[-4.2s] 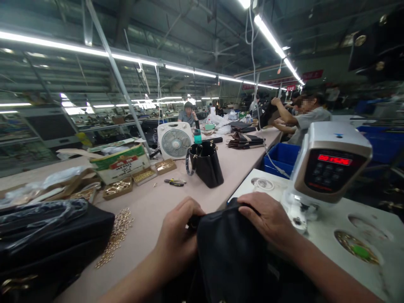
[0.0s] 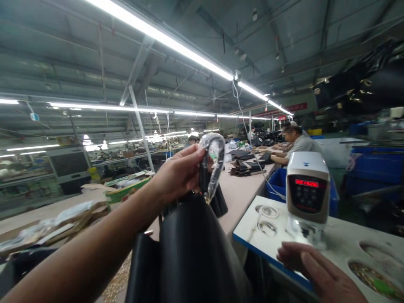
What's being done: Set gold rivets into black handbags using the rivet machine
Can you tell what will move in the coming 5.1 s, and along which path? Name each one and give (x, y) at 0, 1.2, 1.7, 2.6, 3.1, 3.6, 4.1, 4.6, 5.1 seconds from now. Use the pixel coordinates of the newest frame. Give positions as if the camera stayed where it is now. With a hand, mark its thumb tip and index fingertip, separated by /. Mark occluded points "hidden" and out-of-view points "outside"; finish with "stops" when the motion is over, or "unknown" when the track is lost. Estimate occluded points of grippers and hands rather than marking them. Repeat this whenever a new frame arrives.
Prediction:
black handbag with gold hardware: (189, 252) (282, 287) (257, 291) (245, 281) (240, 267) (237, 257) (236, 271) (250, 278) (247, 293)
left hand: (207, 152)/(206, 160) (282, 291)/(279, 245) (252, 265)/(250, 230) (255, 233)/(258, 234) (254, 242)/(256, 241) (243, 269)/(236, 237) (227, 274)/(230, 249) (242, 266)/(253, 252) unknown

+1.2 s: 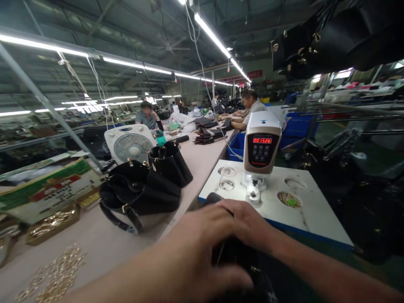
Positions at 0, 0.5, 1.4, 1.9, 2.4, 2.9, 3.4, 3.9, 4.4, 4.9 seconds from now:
black handbag with gold hardware: (237, 257) (215, 258) (206, 248) (202, 235) (200, 227) (199, 236) (211, 239) (208, 256) (225, 287) (239, 295)
left hand: (236, 257)/(235, 211) (211, 229)/(210, 198) (213, 201)/(216, 200) (213, 210)/(215, 207) (203, 235)/(195, 209) (188, 244)/(191, 220) (201, 235)/(211, 218) unknown
right hand: (233, 224)/(213, 210) (219, 221)/(208, 212) (227, 221)/(222, 204) (224, 216)/(221, 204) (218, 216)/(206, 203) (212, 225)/(199, 218) (230, 227)/(220, 208) (221, 225)/(203, 218) (238, 286)/(223, 267) (244, 294)/(230, 268)

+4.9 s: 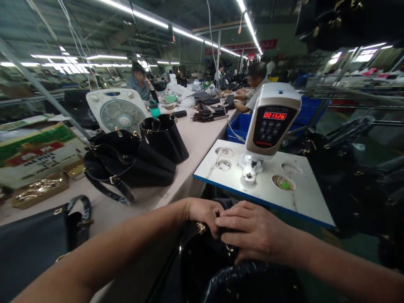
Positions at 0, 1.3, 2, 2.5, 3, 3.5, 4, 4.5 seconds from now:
black handbag with gold hardware: (227, 265) (248, 259) (247, 229) (235, 213) (250, 226) (257, 229) (247, 213) (247, 213)
left hand: (217, 241)/(223, 236) (233, 213)/(228, 221) (256, 205)/(253, 207) (232, 181)/(234, 194) (283, 281)/(289, 260) (271, 211)/(266, 200) (256, 188)/(254, 191) (256, 183)/(255, 190)
right hand: (232, 265)/(221, 242) (265, 271)/(256, 261) (264, 200)/(260, 200) (250, 206)/(253, 209) (251, 198)/(252, 199) (259, 195)/(259, 194) (257, 187)/(256, 187) (256, 182)/(256, 186)

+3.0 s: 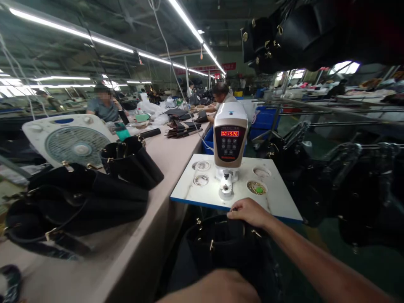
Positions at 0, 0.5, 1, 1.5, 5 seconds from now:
black handbag with gold hardware: (229, 252) (237, 252) (227, 235) (227, 235) (222, 207)
left hand: outside/(263, 289) (246, 228)/(242, 215) (231, 204)/(231, 206) (231, 198)/(232, 205) (220, 187)/(217, 191)
right hand: (228, 216)/(231, 216) (234, 212)/(235, 211) (233, 202)/(233, 202) (232, 198)/(233, 200) unknown

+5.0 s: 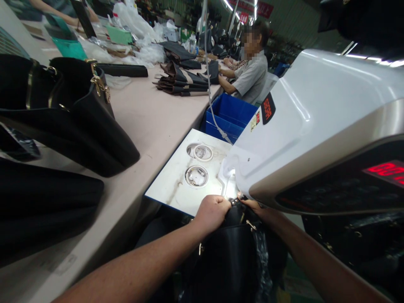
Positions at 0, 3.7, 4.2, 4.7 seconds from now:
black handbag with gold hardware: (229, 248) hidden hidden outside

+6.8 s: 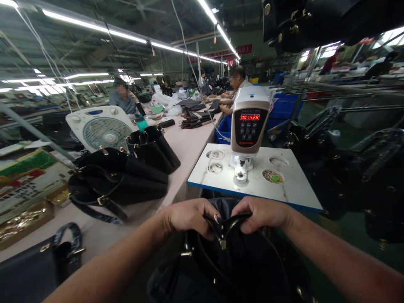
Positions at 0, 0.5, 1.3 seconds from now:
left hand: (211, 241)/(219, 237) (206, 232)/(215, 212) (209, 216)/(208, 219)
right hand: (241, 235)/(232, 230) (222, 222)/(220, 228) (217, 220)/(217, 225)

